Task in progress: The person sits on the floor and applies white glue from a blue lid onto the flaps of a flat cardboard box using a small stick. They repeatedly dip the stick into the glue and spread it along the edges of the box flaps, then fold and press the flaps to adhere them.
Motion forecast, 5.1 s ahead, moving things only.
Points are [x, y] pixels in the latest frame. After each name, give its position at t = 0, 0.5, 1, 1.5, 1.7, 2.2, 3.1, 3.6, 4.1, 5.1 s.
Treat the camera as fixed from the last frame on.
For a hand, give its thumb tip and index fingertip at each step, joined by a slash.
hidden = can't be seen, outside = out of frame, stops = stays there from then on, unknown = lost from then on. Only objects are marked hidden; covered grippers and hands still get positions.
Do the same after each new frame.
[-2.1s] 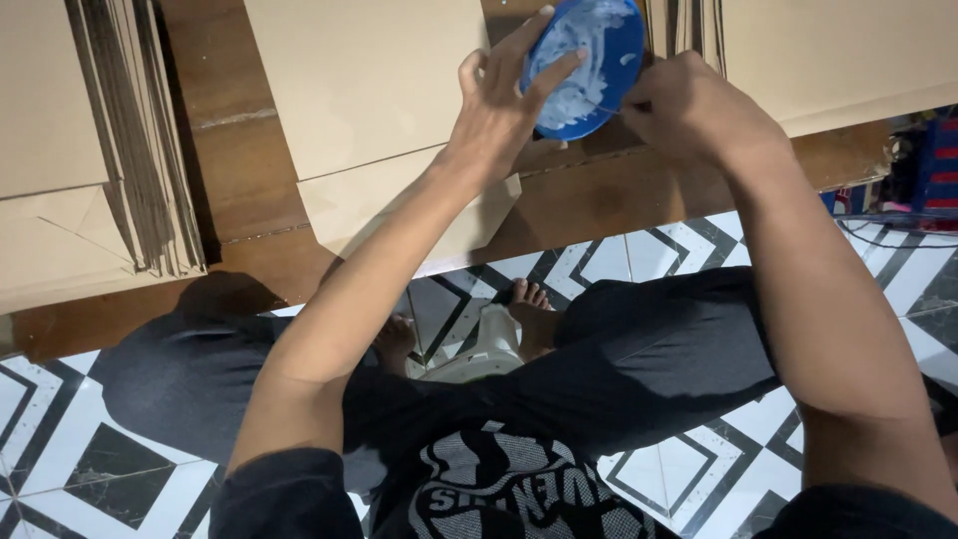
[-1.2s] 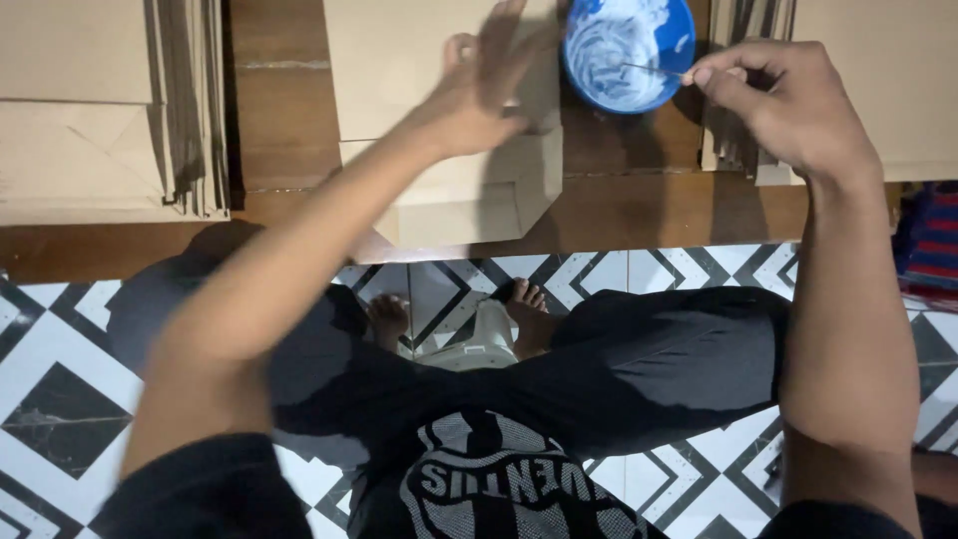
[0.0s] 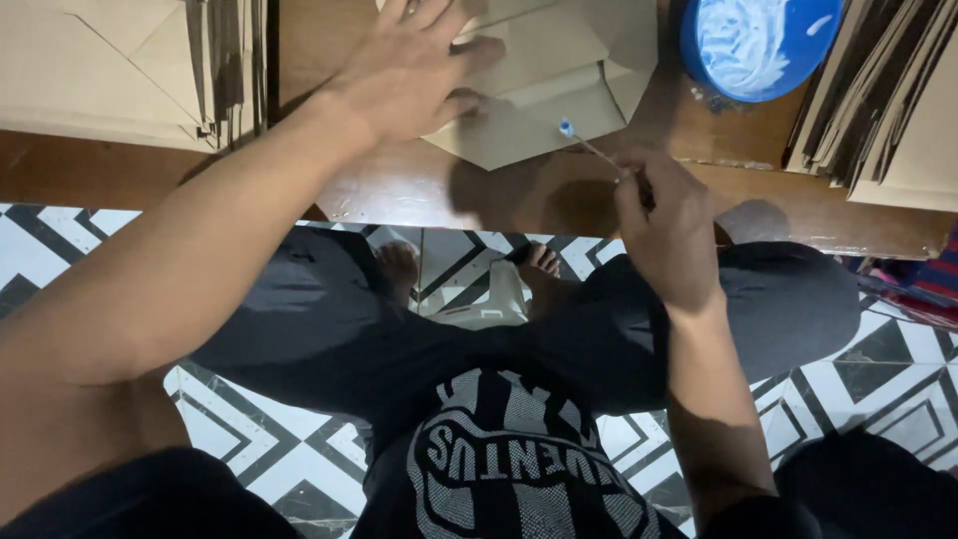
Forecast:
small glue stick: [597, 151] [575, 152] [582, 153] [564, 151] [587, 145] [591, 144] [571, 147] [556, 150] [539, 158] [506, 176]
flat brown cardboard box with flaps: [516, 22] [501, 6] stops
left hand: [467, 102]/[498, 44] [475, 152]/[504, 37] [469, 153]/[503, 34] [449, 160]/[494, 38] [465, 156]/[497, 36] [471, 163]/[492, 36] stops
right hand: [628, 180]/[621, 160] [594, 183]/[592, 175] [593, 186]/[601, 204] [573, 190]/[577, 199] [582, 185]/[586, 184] [585, 183]/[588, 188] [582, 184]/[582, 175] [578, 184]/[576, 180] [566, 188]/[568, 184] [525, 210]/[521, 200]

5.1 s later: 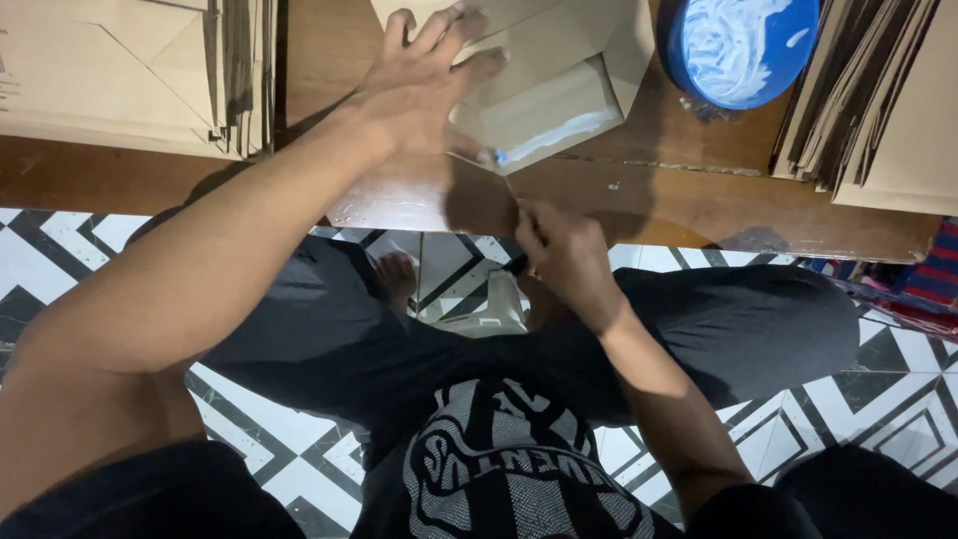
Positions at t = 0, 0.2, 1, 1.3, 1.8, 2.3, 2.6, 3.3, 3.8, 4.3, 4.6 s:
small glue stick: [512, 187] [576, 161] [569, 170] [570, 172] [534, 180] [547, 180] [564, 169] [726, 97] hidden hidden hidden
left hand: [482, 171]/[503, 51] [483, 173]/[502, 50] [485, 177]/[501, 51] [485, 179]/[503, 51] [482, 178]/[500, 54] [483, 178]/[501, 56] [482, 178]/[498, 55] [487, 162]/[503, 39] [683, 154]/outside [682, 129]/outside [676, 125]/outside
right hand: [530, 220]/[526, 210] [592, 190]/[595, 198] [577, 206]/[578, 213] [595, 200]/[599, 215] [555, 212]/[549, 197] [562, 222]/[553, 197] [582, 201]/[579, 194] [746, 123]/[737, 106] [797, 33]/[804, 23] [769, 38]/[770, 59] [772, 31]/[772, 28]

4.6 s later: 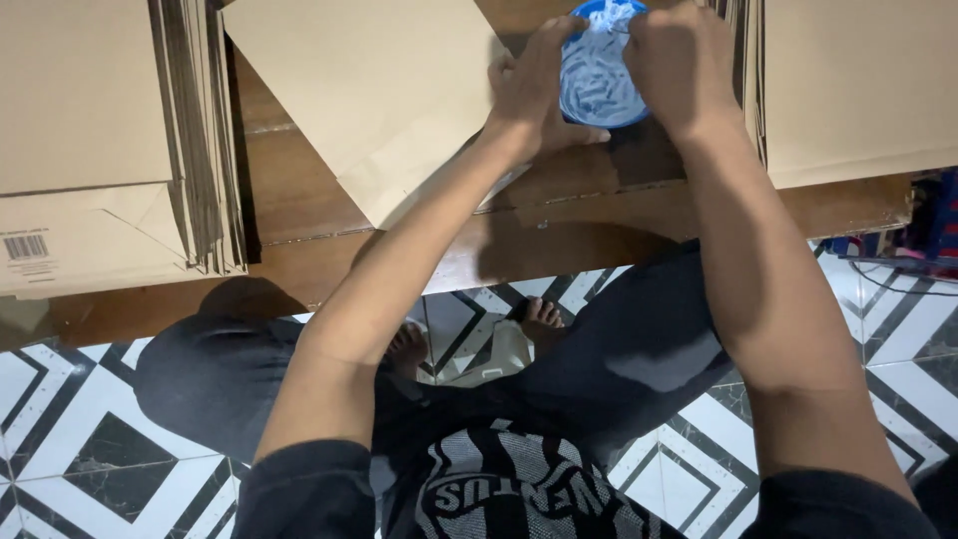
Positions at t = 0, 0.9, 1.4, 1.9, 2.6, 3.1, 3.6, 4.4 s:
blue plastic glue bowl: [608, 61] [618, 82] [616, 82] [612, 83] [612, 82] [599, 89] stops
small glue stick: hidden hidden [635, 58] [630, 67] [621, 81] [632, 69] [564, 117] [477, 233]
flat brown cardboard box with flaps: [388, 75] [388, 75] [388, 75] [388, 75] [388, 75] [388, 75] [389, 112] [392, 116]
left hand: [597, 139]/[579, 26] [604, 154]/[589, 54] [605, 157]/[594, 53] [605, 155]/[588, 50] [602, 158]/[584, 51] [551, 155]/[550, 54] [406, 270]/[424, 169] [414, 252]/[423, 160]
right hand: [642, 40]/[642, 37] [681, 30]/[684, 30] [656, 65]/[654, 50] [678, 69]/[683, 65] [621, 89]/[612, 83] [666, 68]/[658, 57] [600, 131]/[592, 130] [506, 250]/[500, 237]

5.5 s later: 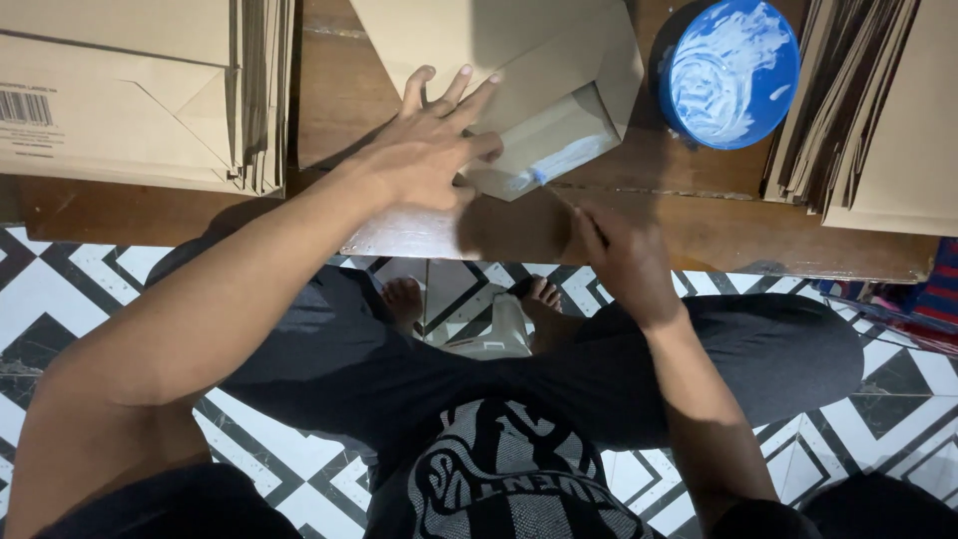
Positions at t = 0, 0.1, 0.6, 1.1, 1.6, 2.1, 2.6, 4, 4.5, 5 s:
small glue stick: [560, 196] [563, 192] [577, 179] [530, 210] [524, 210] [520, 208] [568, 179] [575, 173] [551, 184] [686, 126]
left hand: [468, 197]/[490, 157] [467, 199]/[489, 156] [470, 196]/[482, 155] [462, 191]/[482, 153] [462, 187]/[484, 149] [462, 188]/[486, 146] [458, 188]/[485, 149] [462, 191]/[481, 148] [460, 184]/[480, 152] [448, 178]/[460, 136]
right hand: [584, 218]/[582, 207] [590, 215]/[588, 207] [603, 198]/[605, 191] [557, 233]/[552, 217] [549, 232]/[544, 223] [542, 232]/[539, 220] [580, 211]/[574, 201] [588, 200]/[587, 186] [574, 205]/[575, 204] [714, 154]/[717, 133]

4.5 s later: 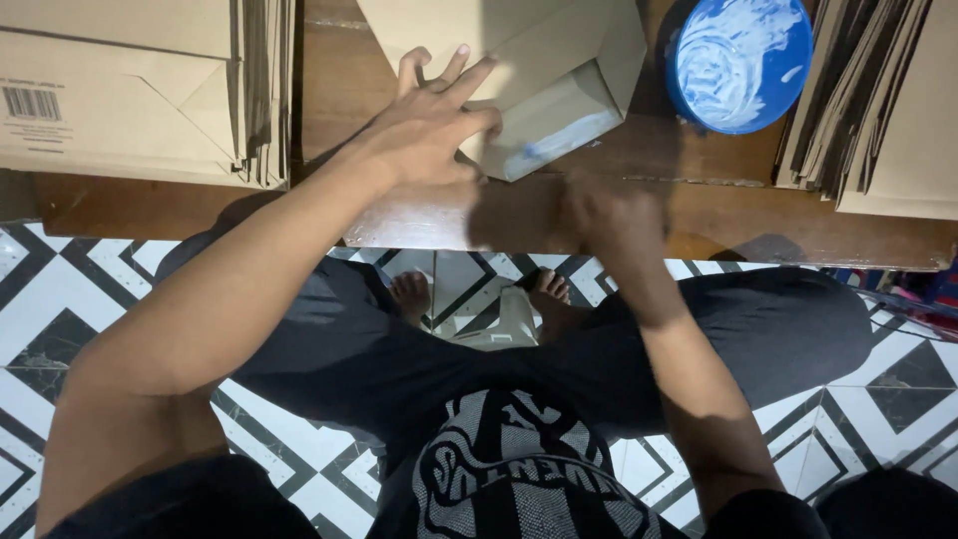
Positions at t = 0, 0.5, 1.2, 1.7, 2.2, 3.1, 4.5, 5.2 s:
blue plastic glue bowl: [738, 58] [738, 58] [738, 58] [753, 60] [776, 19] [626, 87] [690, 78] [749, 98]
small glue stick: [555, 174] [692, 109] [748, 49] [733, 63] [723, 44] [611, 105] [739, 68] [810, 10]
flat brown cardboard box with flaps: [501, 31] [495, 23] outside stops
left hand: [465, 177]/[484, 144] [453, 171]/[464, 129] [613, 150]/outside [654, 147]/outside [611, 138]/outside [497, 71]/[560, 15] [555, 54]/[588, 27] [692, 53]/[692, 41]
right hand: [579, 194]/[580, 194] [722, 137]/[724, 115] [768, 43]/[767, 32] [753, 59]/[764, 43] [753, 56]/[770, 42] [645, 126]/[631, 118] [770, 75]/[778, 62] [831, 28]/[836, 15]

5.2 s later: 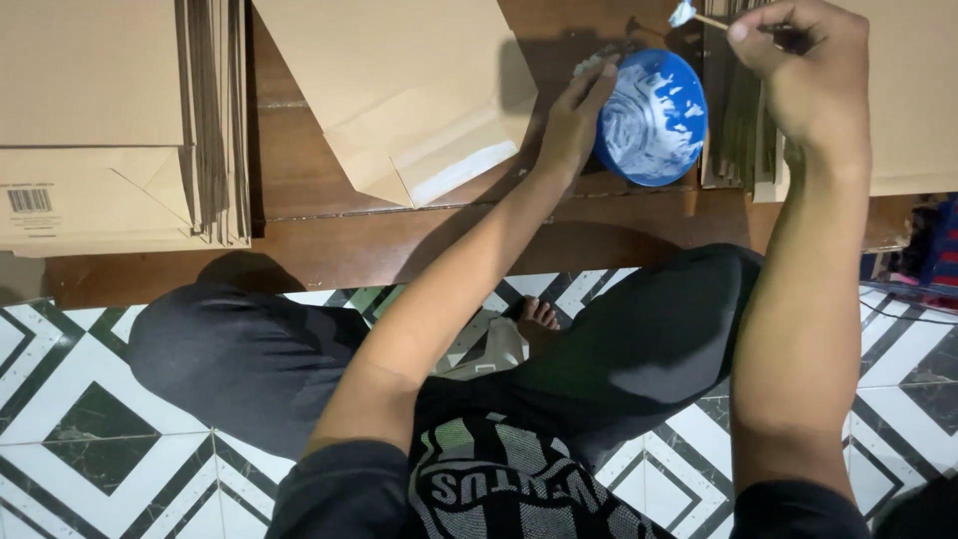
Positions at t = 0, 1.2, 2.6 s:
blue plastic glue bowl: [651, 117] [627, 128] [627, 128]
small glue stick: [714, 22] [507, 146] [504, 163]
flat brown cardboard box with flaps: [392, 60] [377, 69] [372, 67]
left hand: [610, 76]/[617, 62] [364, 138]/[397, 107] [408, 155]/[432, 123]
right hand: [738, 37]/[738, 25] [528, 154]/[528, 146] [520, 166]/[512, 159]

